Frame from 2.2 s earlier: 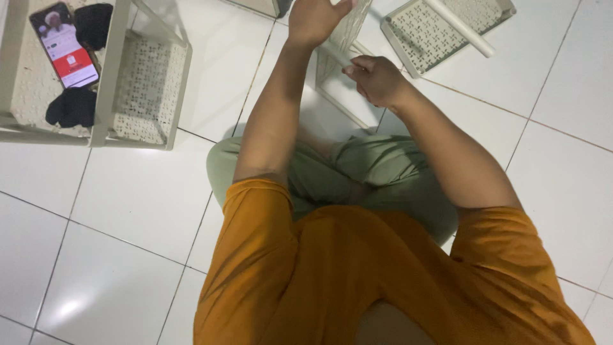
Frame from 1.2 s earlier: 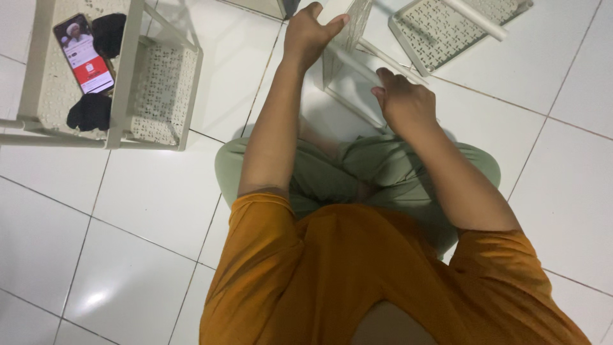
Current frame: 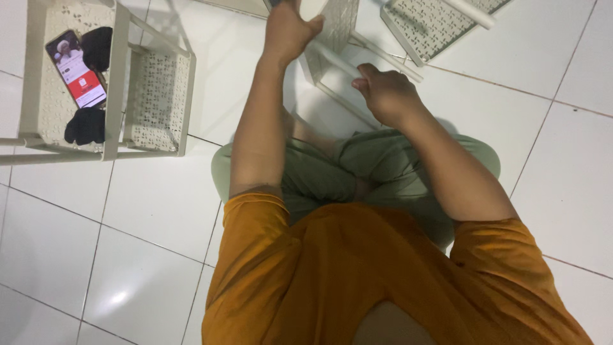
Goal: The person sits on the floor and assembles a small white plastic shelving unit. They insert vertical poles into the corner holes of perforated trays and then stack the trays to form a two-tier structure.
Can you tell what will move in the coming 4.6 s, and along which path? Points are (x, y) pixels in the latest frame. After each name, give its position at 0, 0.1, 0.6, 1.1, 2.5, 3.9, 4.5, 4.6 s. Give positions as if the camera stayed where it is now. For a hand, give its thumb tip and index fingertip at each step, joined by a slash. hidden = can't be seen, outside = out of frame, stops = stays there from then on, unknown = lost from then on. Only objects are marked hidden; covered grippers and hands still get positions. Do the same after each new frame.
white perforated tray: (329, 31) (327, 31) (328, 29) (328, 15) (319, 18) (306, 31) (301, 32) (296, 28)
white perforated tray: (441, 17) (441, 17) (441, 17) (458, 8) (416, 46) stops
white plastic pole: (467, 10) (466, 11) (447, 21) (433, 8) (396, 31) (381, 84) (362, 96) (355, 100)
white plastic pole: (386, 58) (387, 58) (385, 61) (381, 61) (361, 80) (394, 29) (396, 39) (400, 34)
white plastic pole: (352, 72) (350, 72) (341, 77) (345, 85) (311, 99) (255, 81) (257, 76) (262, 82)
white plastic pole: (345, 105) (344, 106) (340, 106) (338, 105) (305, 103) hidden hidden hidden
left hand: (321, 21)/(306, 5) (318, 19)/(303, 4) (314, 7)/outside (311, 10)/(292, 2) (290, 16)/outside (378, 84)/(372, 73) (364, 81)/(351, 62) (359, 65)/(348, 51)
right hand: (355, 81)/(361, 72) (353, 81)/(359, 73) (342, 85)/(343, 66) (409, 68)/(424, 50) (385, 42)/(390, 34) (363, 99)/(367, 83) (352, 108)/(358, 92) (349, 105)/(350, 94)

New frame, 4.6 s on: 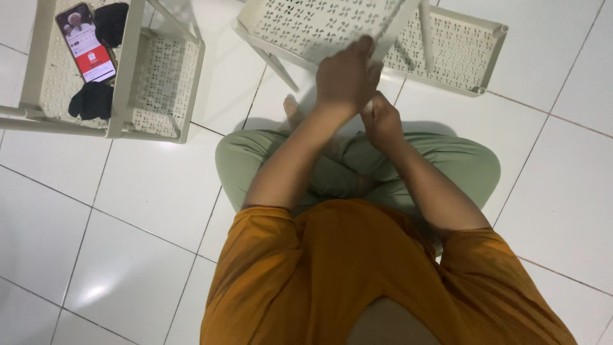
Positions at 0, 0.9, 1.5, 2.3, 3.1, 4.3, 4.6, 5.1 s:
white perforated tray: (321, 21) (316, 25) (310, 26) (311, 30) (287, 31) (300, 39) (300, 39) (305, 41)
white plastic pole: (370, 101) (385, 103) (374, 98) (379, 83) (423, 57) (394, 52) (393, 54) (393, 46)
white plastic pole: (426, 36) (442, 23) (437, 29) (458, 25) hidden (451, 22) (453, 23) (456, 27)
white plastic pole: (281, 73) (322, 103) hidden hidden hidden hidden hidden hidden
left hand: (382, 65)/(371, 49) (366, 48)/(357, 31) (361, 52)/(348, 39) (367, 42)/(355, 18) (350, 30)/(335, 16) (367, 50)/(351, 22) (368, 51)/(353, 26) (372, 55)/(355, 31)
right hand: (364, 105)/(366, 94) (363, 86)/(352, 94) (359, 94)/(354, 96) (364, 87)/(364, 83) (410, 51)/(414, 52) (383, 52)/(385, 49) (380, 54)/(383, 50) (377, 48)/(381, 40)

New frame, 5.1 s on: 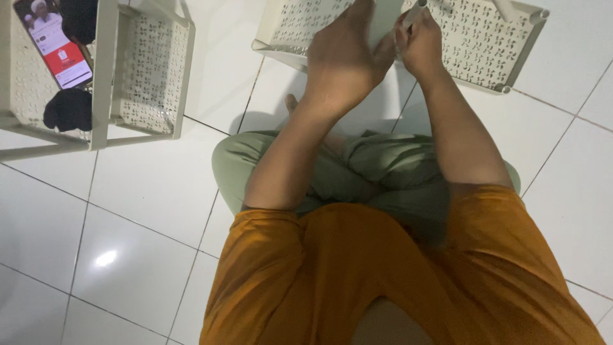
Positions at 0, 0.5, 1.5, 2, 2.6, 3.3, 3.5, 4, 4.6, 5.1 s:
white perforated tray: (305, 21) (311, 19) outside outside (334, 4) (327, 19) (328, 21) (330, 26) (337, 24) (348, 24)
white perforated tray: (474, 40) (474, 40) (474, 40) (474, 40) (475, 34) (475, 48) (475, 48) (475, 48) (468, 54) (470, 54)
white plastic pole: (412, 17) (455, 29) (423, 55) (408, 49) (424, 18) (504, 59) (515, 87) (519, 100) (505, 92) (487, 89)
white plastic pole: hidden hidden (382, 71) (375, 75) hidden hidden hidden hidden (322, 61) (312, 50)
left hand: (389, 40)/(368, 8) (384, 39)/(363, 4) (384, 43)/(366, 25) (372, 34)/(347, 18) (382, 41)/(361, 21) (398, 38)/(382, 4) (404, 42)/(392, 10) (410, 45)/(395, 21) (423, 55)/(414, 22) (432, 67)/(426, 50)
right hand: (393, 19)/(397, 9) (439, 25)/(443, 22) (418, 58)/(419, 42) (400, 52)/(401, 39) (410, 10)/outside (493, 61)/(492, 62) (506, 88)/(505, 89) (513, 100)/(512, 98) (496, 87)/(497, 87) (473, 85)/(479, 82)

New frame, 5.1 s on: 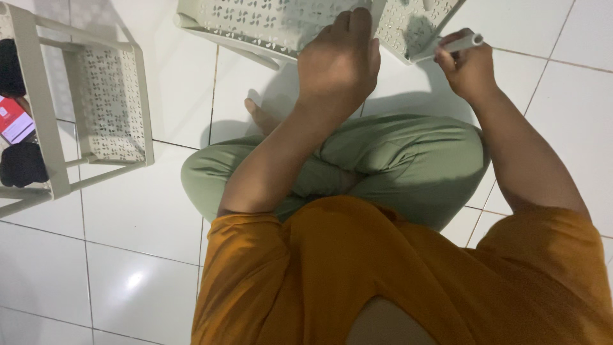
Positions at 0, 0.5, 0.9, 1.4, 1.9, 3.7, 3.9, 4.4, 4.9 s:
white perforated tray: (273, 17) (260, 5) (240, 3) outside (208, 20) outside outside outside outside
white perforated tray: (412, 17) (403, 8) outside stops
white plastic pole: (447, 49) (435, 30) (429, 32) stops
white plastic pole: hidden hidden hidden outside (305, 76) outside outside outside outside
white plastic pole: (244, 53) (240, 53) hidden hidden hidden outside outside outside outside
left hand: (373, 41)/(360, 25) (357, 25)/(340, 5) (317, 43)/(299, 24) (268, 66)/(242, 44) (252, 57)/(223, 50) (245, 32)/(227, 41) (247, 47)/(229, 50) (246, 58)/(226, 61) (268, 44)/(253, 48)
right hand: (437, 48)/(442, 43) (417, 30)/(425, 30) outside outside (274, 56)/(272, 64) outside outside outside outside

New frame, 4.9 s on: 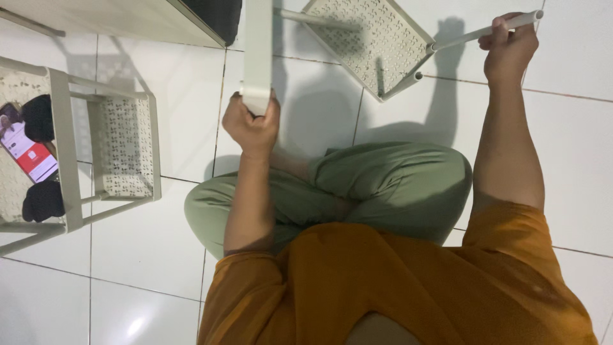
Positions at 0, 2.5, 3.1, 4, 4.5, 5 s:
white perforated tray: (258, 48) hidden (269, 32) (254, 19) (226, 25) (211, 14)
white plastic pole: (487, 32) (410, 82) stops
white plastic pole: (318, 20) hidden hidden (291, 101) (280, 95) (339, 77)
white plastic pole: hidden hidden (356, 58) (339, 17) (341, 12) (290, 5)
left hand: (271, 93)/(259, 97) (237, 131)/(182, 114) (282, 4)/outside (259, 36)/(247, 16) (251, 32)/(240, 19) (219, 38)/(194, 4)

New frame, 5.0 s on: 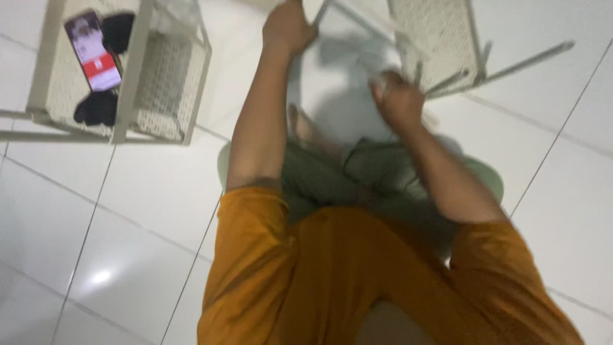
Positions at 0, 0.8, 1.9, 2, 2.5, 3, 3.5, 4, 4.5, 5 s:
white perforated tray: (308, 14) (284, 50) (297, 46) (301, 32) (336, 73) (346, 87) (355, 78) stops
white perforated tray: (436, 40) (436, 40) (436, 40) (436, 40) (436, 40) (436, 40) (436, 40) (436, 40) (449, 58) (449, 64)
white plastic pole: (397, 96) (374, 71) (371, 108) (395, 77) (481, 85) (521, 65) (425, 76) (441, 82) (492, 97) (459, 81)
white plastic pole: (374, 27) (363, 71) (367, 103) (388, 74) (469, 83) (506, 57) (407, 74) (344, 74) (344, 77) (347, 87)
left hand: (306, 36)/(294, 3) (333, 32)/outside (338, 15)/outside (340, 16)/(321, 1) (361, 106)/(363, 94) (379, 138)/(385, 126) (404, 96)/(402, 79) (362, 88)/(359, 86) (362, 91)/(359, 88) (363, 95)/(360, 95)
right hand: (366, 87)/(378, 78) (344, 44)/(339, 48) (372, 78)/(387, 60) (382, 68)/(394, 55) (477, 56)/(478, 53) (517, 41)/(513, 34) (409, 70)/(410, 57) (428, 67)/(441, 64) (473, 93)/(478, 90) (452, 79)/(458, 76)

